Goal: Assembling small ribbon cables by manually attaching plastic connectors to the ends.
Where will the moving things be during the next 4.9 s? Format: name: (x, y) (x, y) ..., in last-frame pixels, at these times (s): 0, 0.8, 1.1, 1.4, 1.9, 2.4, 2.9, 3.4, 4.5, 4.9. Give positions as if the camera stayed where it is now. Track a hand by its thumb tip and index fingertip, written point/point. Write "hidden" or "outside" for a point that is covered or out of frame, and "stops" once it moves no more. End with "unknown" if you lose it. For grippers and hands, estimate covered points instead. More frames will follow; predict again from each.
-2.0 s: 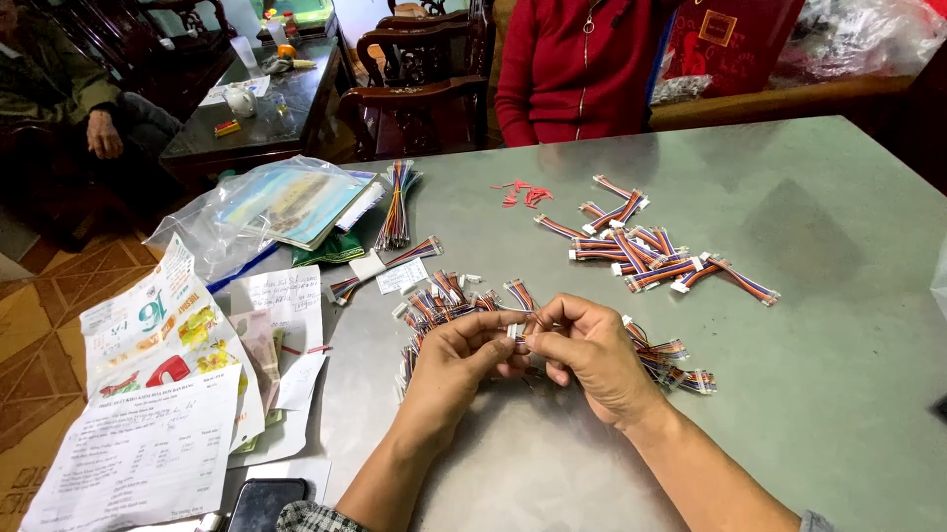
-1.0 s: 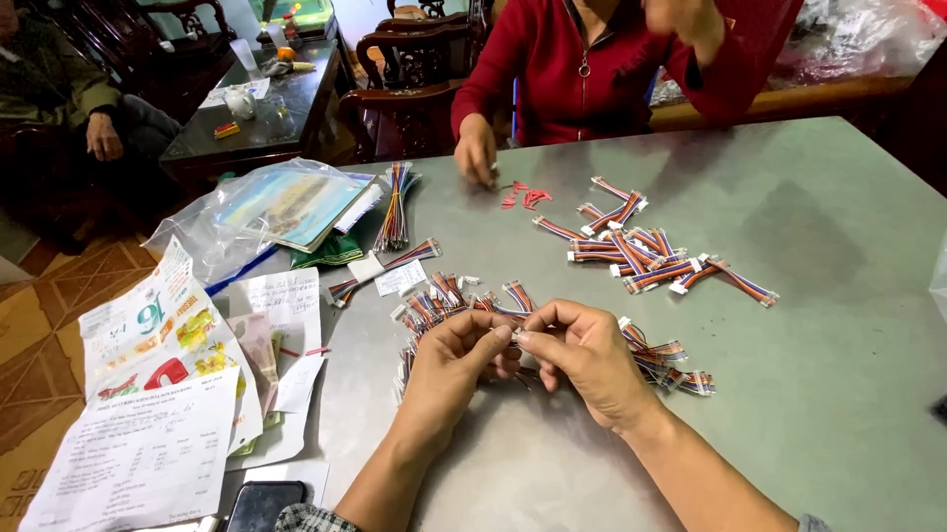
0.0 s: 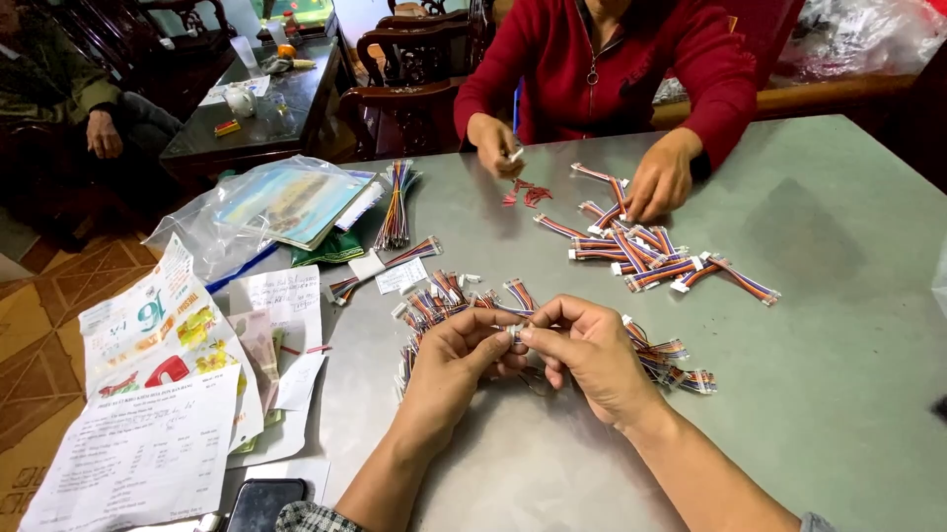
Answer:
multicolored ribbon cable with white connector: (519, 332) (519, 330) (520, 334) (518, 333) (521, 374) (509, 372) (509, 372) (509, 372) (509, 372) hidden
multicolored ribbon cable: hidden hidden hidden hidden hidden hidden hidden hidden (514, 301) (482, 280)
left hand: (510, 335)/(520, 327) (510, 336)/(520, 327) (512, 337)/(526, 329) (512, 337)/(525, 328) (507, 326)/(513, 308) (399, 284)/(439, 289) (474, 321)/(450, 284) (470, 337)/(475, 307) (490, 318)/(498, 318) (470, 306)/(476, 304)
right hand: (520, 332)/(531, 339) (523, 329)/(527, 335) (533, 341)/(535, 347) (528, 342)/(532, 348) (531, 339)/(540, 336) (562, 318)/(550, 301) (528, 319)/(531, 320) (548, 301)/(539, 297) (587, 263)/(536, 287) (526, 354)/(523, 355)

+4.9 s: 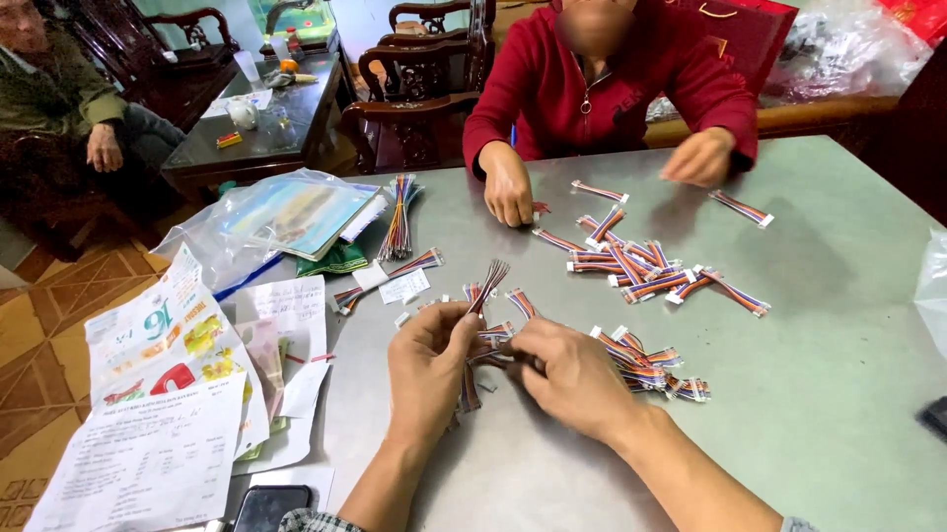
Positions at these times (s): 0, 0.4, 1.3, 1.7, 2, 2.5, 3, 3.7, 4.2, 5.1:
multicolored ribbon cable: (484, 291) (528, 316) (511, 316) (544, 322) (546, 327) (545, 313) (525, 326) (524, 329) (519, 334) (525, 327)
small white plastic connector: hidden hidden hidden hidden hidden (537, 360) (498, 329) (504, 336) stops
left hand: (473, 316)/(478, 314) (509, 342)/(516, 354) (498, 333)/(503, 355) (482, 380)/(490, 369) (495, 380)/(489, 378) (530, 367)/(544, 361) (492, 330)/(499, 315) (498, 334)/(507, 325) (501, 333)/(507, 328) (506, 337)/(510, 325)
right hand: (526, 363)/(524, 364) (518, 328)/(510, 328) (521, 322)/(532, 346) (534, 310)/(536, 314) (531, 320)/(536, 328) (533, 328)/(536, 327) (521, 337)/(516, 335) (517, 344)/(522, 350) (513, 350)/(512, 353) (521, 341)/(526, 339)

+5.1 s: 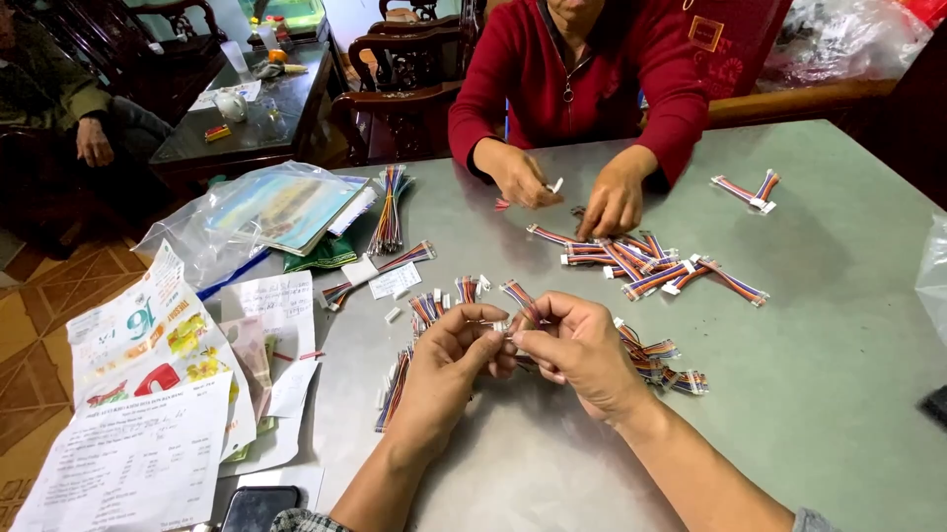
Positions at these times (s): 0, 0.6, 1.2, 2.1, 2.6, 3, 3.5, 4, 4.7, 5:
left hand: (499, 331)/(504, 319) (497, 336)/(505, 317) (494, 336)/(502, 317) (499, 327)/(502, 335) (503, 339)/(506, 317) (505, 341)/(507, 319) (502, 328)/(505, 337) (505, 339)/(508, 321) (504, 337)/(506, 326) (506, 330)/(511, 337)

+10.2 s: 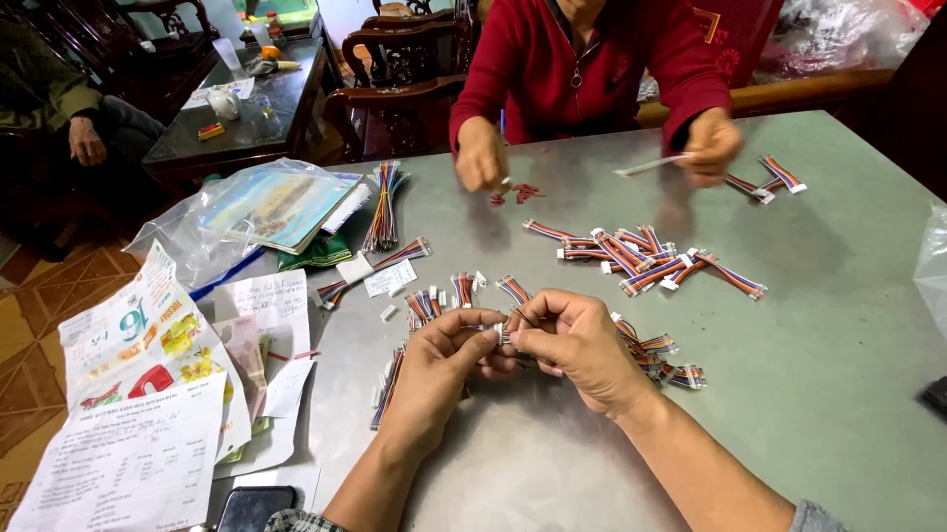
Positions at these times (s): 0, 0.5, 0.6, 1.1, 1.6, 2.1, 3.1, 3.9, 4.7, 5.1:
multicolored ribbon cable: (515, 322) (509, 330) (508, 329) (512, 327) (513, 325) (511, 327) (509, 330) (507, 334) (500, 354) (500, 354)
left hand: (497, 331)/(506, 322) (494, 332)/(502, 325) (495, 329)/(503, 328) (497, 328)/(507, 327) (497, 331)/(508, 323) (497, 330)/(507, 325) (498, 332)/(506, 327) (499, 335)/(512, 330) (480, 340)/(457, 297) (462, 364)/(476, 326)
right hand: (510, 336)/(526, 340) (509, 330)/(522, 338) (507, 332)/(519, 340) (512, 335)/(526, 338) (507, 333)/(521, 338) (506, 334)/(520, 339) (509, 332)/(523, 340) (507, 335)/(522, 340) (529, 327)/(516, 309) (533, 316)/(524, 293)

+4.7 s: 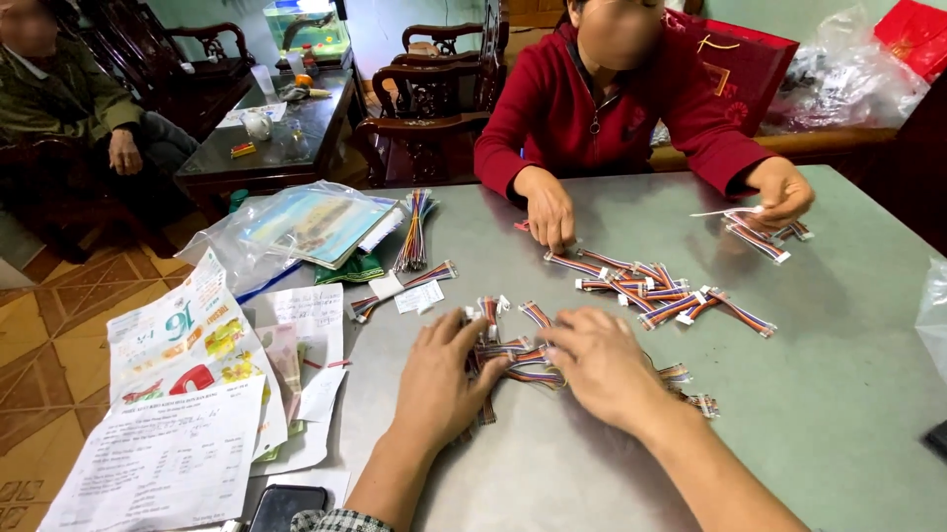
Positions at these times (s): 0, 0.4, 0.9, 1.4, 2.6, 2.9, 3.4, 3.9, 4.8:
multicolored ribbon cable: (534, 315) (535, 305) (539, 299) (499, 303) (536, 352) (548, 330) (554, 341) stops
left hand: (506, 360)/(486, 318) (488, 381)/(502, 347) (515, 358)/(502, 363) (461, 309)/(456, 316) (523, 358)/(527, 342) (536, 354)/(542, 370) (541, 373)/(533, 394) (550, 377)/(542, 392) (537, 367)/(541, 382)
right hand: (551, 351)/(538, 333) (556, 341)/(547, 319) (552, 328)/(542, 310) (518, 324)/(505, 312) (550, 355)/(544, 354) (536, 351)/(533, 351) (539, 361)/(541, 367) (554, 337)/(565, 353) (556, 325)/(548, 334)

